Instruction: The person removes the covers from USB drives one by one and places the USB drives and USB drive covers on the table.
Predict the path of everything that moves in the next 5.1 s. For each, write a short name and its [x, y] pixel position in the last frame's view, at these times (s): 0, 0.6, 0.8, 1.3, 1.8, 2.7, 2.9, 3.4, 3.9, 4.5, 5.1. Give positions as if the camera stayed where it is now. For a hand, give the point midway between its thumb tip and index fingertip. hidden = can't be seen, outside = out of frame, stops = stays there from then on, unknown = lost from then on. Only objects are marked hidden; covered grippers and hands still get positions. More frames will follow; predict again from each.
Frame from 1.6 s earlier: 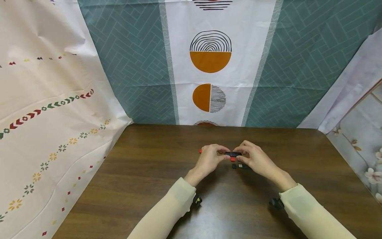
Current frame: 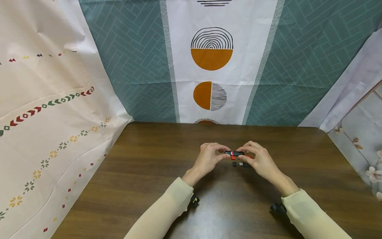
black USB drive with red trim: [238, 153] [240, 153] [241, 153] [247, 156] [250, 162] [250, 173] stops
black USB drive cover: [228, 153] [228, 153] [228, 153] [230, 156] [233, 162] [234, 172] stops
left hand: [229, 154] [229, 154] [229, 155] [231, 158] [233, 166] [235, 174] [235, 175] [236, 175] [236, 175] [237, 174] [236, 171]
right hand: [236, 155] [239, 155] [240, 156] [246, 158] [250, 163] [250, 174] [250, 175] [248, 176] [248, 175] [250, 172] [248, 168]

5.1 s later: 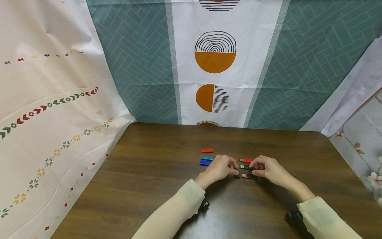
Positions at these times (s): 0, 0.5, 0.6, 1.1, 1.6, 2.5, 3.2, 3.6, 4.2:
left hand: [237, 173] [234, 169] [232, 168] [228, 165] [220, 163] [212, 160] [209, 158] [206, 156] [204, 152]
right hand: [249, 171] [244, 163] [242, 161] [230, 152] [223, 151] [215, 150] [209, 149] [207, 150] [206, 152]

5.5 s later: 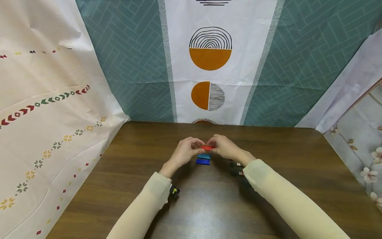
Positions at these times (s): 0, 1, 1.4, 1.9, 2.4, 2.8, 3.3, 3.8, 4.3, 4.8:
red USB drive: [208, 148] [221, 156] [224, 159] [225, 162] [226, 162] [225, 161] [226, 162] [228, 159] stops
red USB drive cover: [202, 147] [215, 155] [216, 158] [217, 162] [218, 161] [217, 161] [217, 161] [214, 159] [213, 157] [212, 156]
left hand: [203, 149] [216, 157] [217, 160] [218, 164] [219, 163] [218, 163] [218, 163] [215, 161] [213, 159] [213, 158]
right hand: [207, 150] [220, 158] [222, 161] [223, 164] [224, 164] [223, 164] [223, 164] [226, 161] stops

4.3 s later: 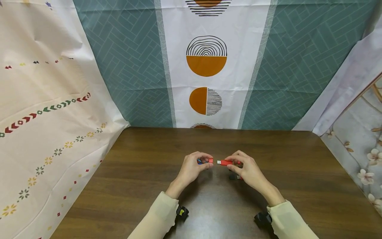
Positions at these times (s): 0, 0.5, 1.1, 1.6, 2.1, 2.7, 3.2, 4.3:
red USB drive: [226, 163] [226, 163] [220, 154] [214, 146] [213, 149] [211, 153] stops
red USB drive cover: [211, 161] [209, 160] [203, 151] [201, 146] [201, 149] [201, 152] stops
left hand: [211, 162] [210, 161] [204, 152] [202, 148] [201, 150] stops
right hand: [224, 165] [225, 165] [219, 153] [214, 146] [213, 149] [212, 154] stops

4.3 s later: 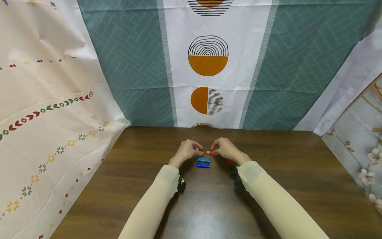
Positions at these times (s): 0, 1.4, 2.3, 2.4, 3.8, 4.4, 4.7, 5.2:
light blue USB drive: [204, 159] [203, 160] [202, 159] [203, 157] [222, 162] [224, 162] stops
left hand: [201, 152] [198, 156] [198, 157] [199, 157] [217, 162] [221, 163] [220, 161] [219, 160]
right hand: [210, 152] [203, 160] [203, 160] [204, 159] [223, 165] [225, 166] [225, 163] [225, 161]

